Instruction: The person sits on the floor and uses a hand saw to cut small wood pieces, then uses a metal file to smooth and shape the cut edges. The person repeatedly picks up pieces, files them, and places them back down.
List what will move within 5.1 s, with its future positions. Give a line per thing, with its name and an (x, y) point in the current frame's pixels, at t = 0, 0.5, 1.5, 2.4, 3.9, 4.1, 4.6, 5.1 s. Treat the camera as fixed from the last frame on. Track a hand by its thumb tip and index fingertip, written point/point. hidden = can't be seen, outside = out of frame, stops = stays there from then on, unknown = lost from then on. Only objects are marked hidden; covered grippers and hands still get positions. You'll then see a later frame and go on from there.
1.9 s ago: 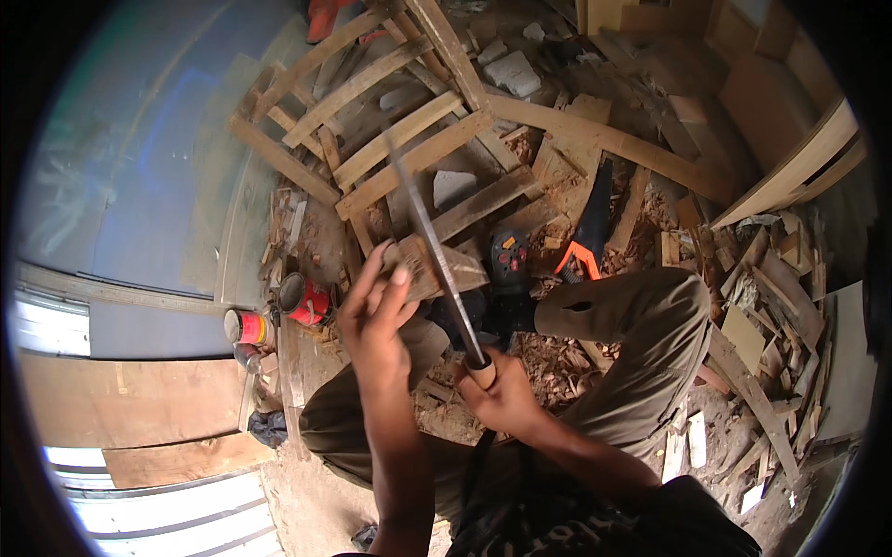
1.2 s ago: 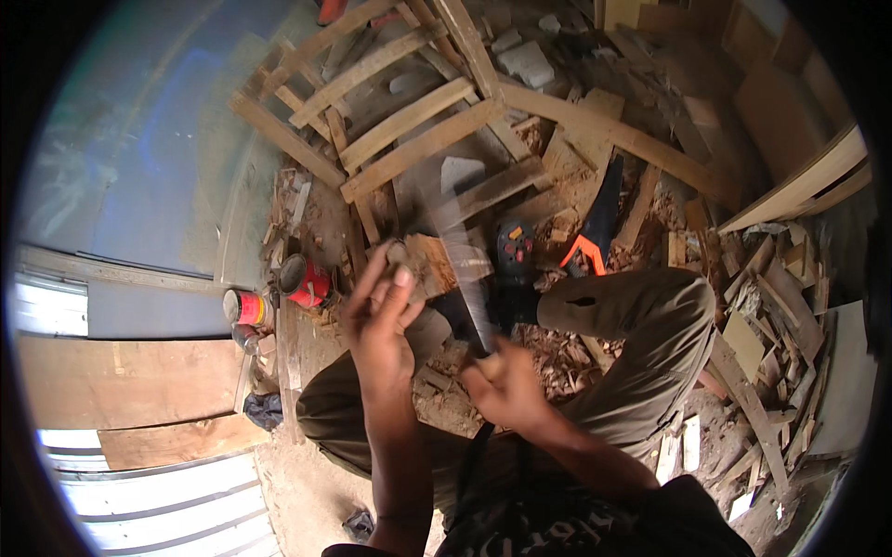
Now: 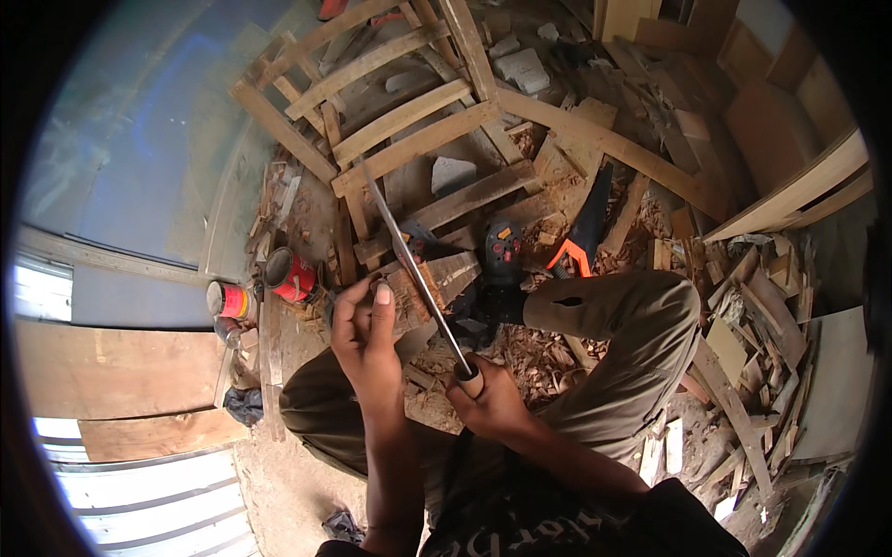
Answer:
machete with wooden handle: (418, 276) (436, 220) (400, 290) (408, 279) (394, 257) (421, 309) (421, 300) (486, 245)
notched wooden beam: (428, 285) (423, 286) (415, 283) (417, 279) (422, 309) stops
left hand: (386, 292)/(376, 278) (379, 284)/(371, 286) (348, 274)/(351, 288) (351, 281)/(349, 266) (357, 315)/(371, 323) (362, 322)/(375, 314) (369, 329)/(372, 315) (369, 333)/(373, 319)
right hand: (449, 385)/(456, 372) (457, 375)/(461, 363) (433, 377)/(441, 362) (439, 366)/(447, 353) (453, 398)/(459, 367) (456, 384)/(461, 373) (458, 378)/(464, 374) (490, 348)/(497, 349)

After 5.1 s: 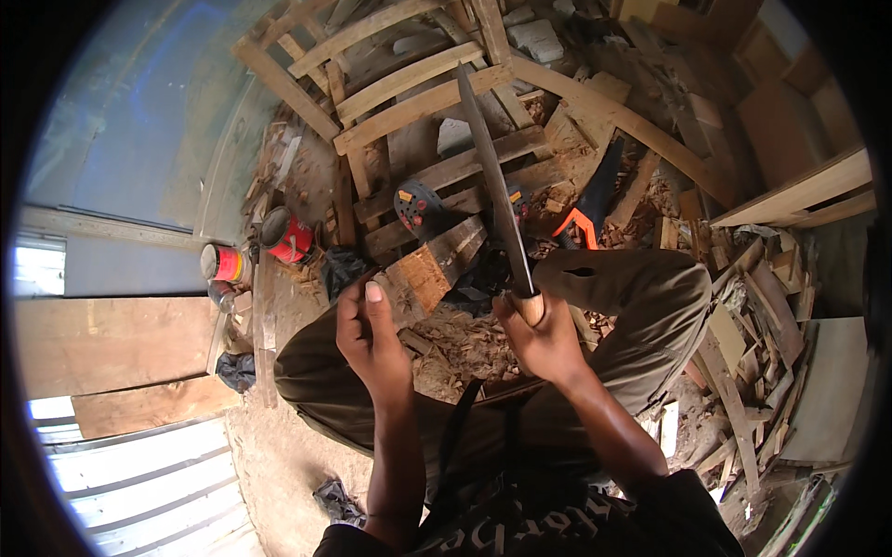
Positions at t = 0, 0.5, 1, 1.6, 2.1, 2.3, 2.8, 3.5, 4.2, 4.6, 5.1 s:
machete with wooden handle: (499, 202) (489, 264) (519, 246) (552, 284) (473, 312) (725, 279) (483, 301) (725, 276) (529, 273) (513, 266) (488, 283)
notched wooden beam: (429, 272) (452, 287) (447, 309) (447, 317) (441, 321) (452, 321) (463, 326) (469, 319) (464, 321) (465, 322) (439, 317)
left hand: (371, 289)/(376, 275) (443, 338)/(420, 312) (461, 368)/(437, 340) (457, 372)/(435, 346) (459, 381)/(436, 353) (466, 383)/(444, 356) (485, 396)/(467, 372) (489, 397)/(470, 370) (481, 397)/(463, 375) (481, 395)/(461, 370) (424, 363)/(406, 333)
right hand: (498, 310)/(505, 313) (509, 391)/(525, 390) (524, 396)/(540, 399) (527, 394)/(532, 391) (521, 394)/(534, 400) (535, 397)/(543, 398) (535, 403)/(541, 396) (543, 403)/(553, 398) (531, 397)/(539, 391) (533, 383)/(542, 382) (494, 394)/(504, 398)

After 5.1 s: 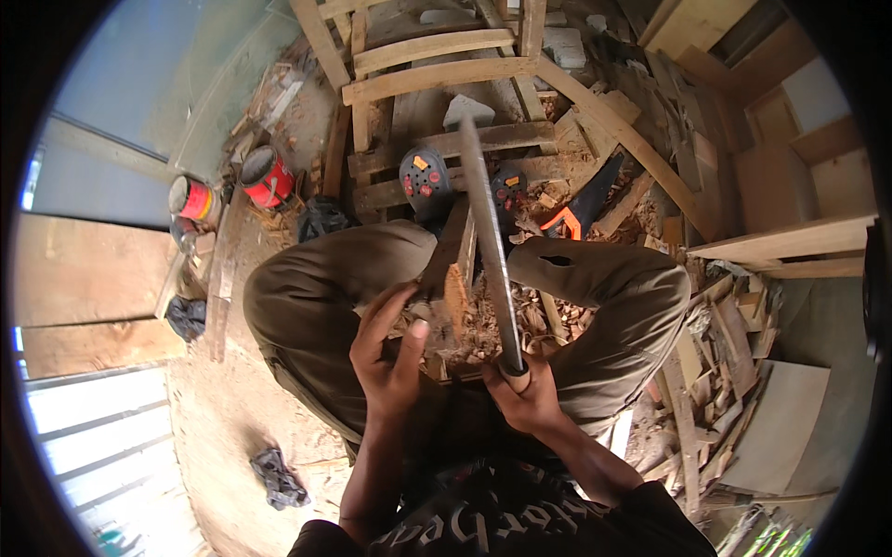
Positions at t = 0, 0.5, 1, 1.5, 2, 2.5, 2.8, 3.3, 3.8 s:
machete with wooden handle: (492, 253) (436, 252) (437, 263) (448, 253) (489, 186) (507, 129) (519, 113) (507, 97) (524, 62)
notched wooden beam: (449, 274) (444, 273) (437, 269) (443, 269) (459, 252) (479, 188) (484, 168) (486, 156) (490, 148)
left hand: (425, 322)/(409, 286) (396, 298)/(391, 289) (398, 291)/(390, 280) (407, 285)/(393, 261) (448, 245)/(436, 218) (463, 162)/(452, 146) (468, 128)/(458, 117) (479, 133)/(456, 94) (487, 131)/(460, 95)
right hand: (482, 368)/(490, 374) (460, 369)/(466, 363) (462, 363)/(469, 357) (467, 357)/(475, 349) (471, 350)/(479, 334) (484, 291)/(494, 284) (491, 259)/(503, 260) (491, 227)/(500, 234) (497, 219)/(508, 218)

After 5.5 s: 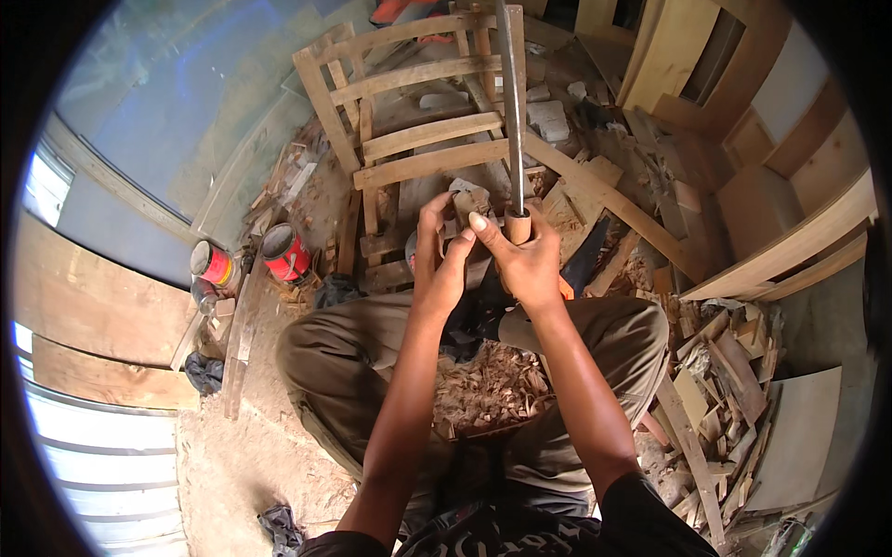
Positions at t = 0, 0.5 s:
machete with wooden handle: (511, 111) (529, 130)
left hand: (473, 229)/(455, 194) (493, 219)/(482, 185)
right hand: (481, 222)/(497, 221) (505, 211)/(524, 213)

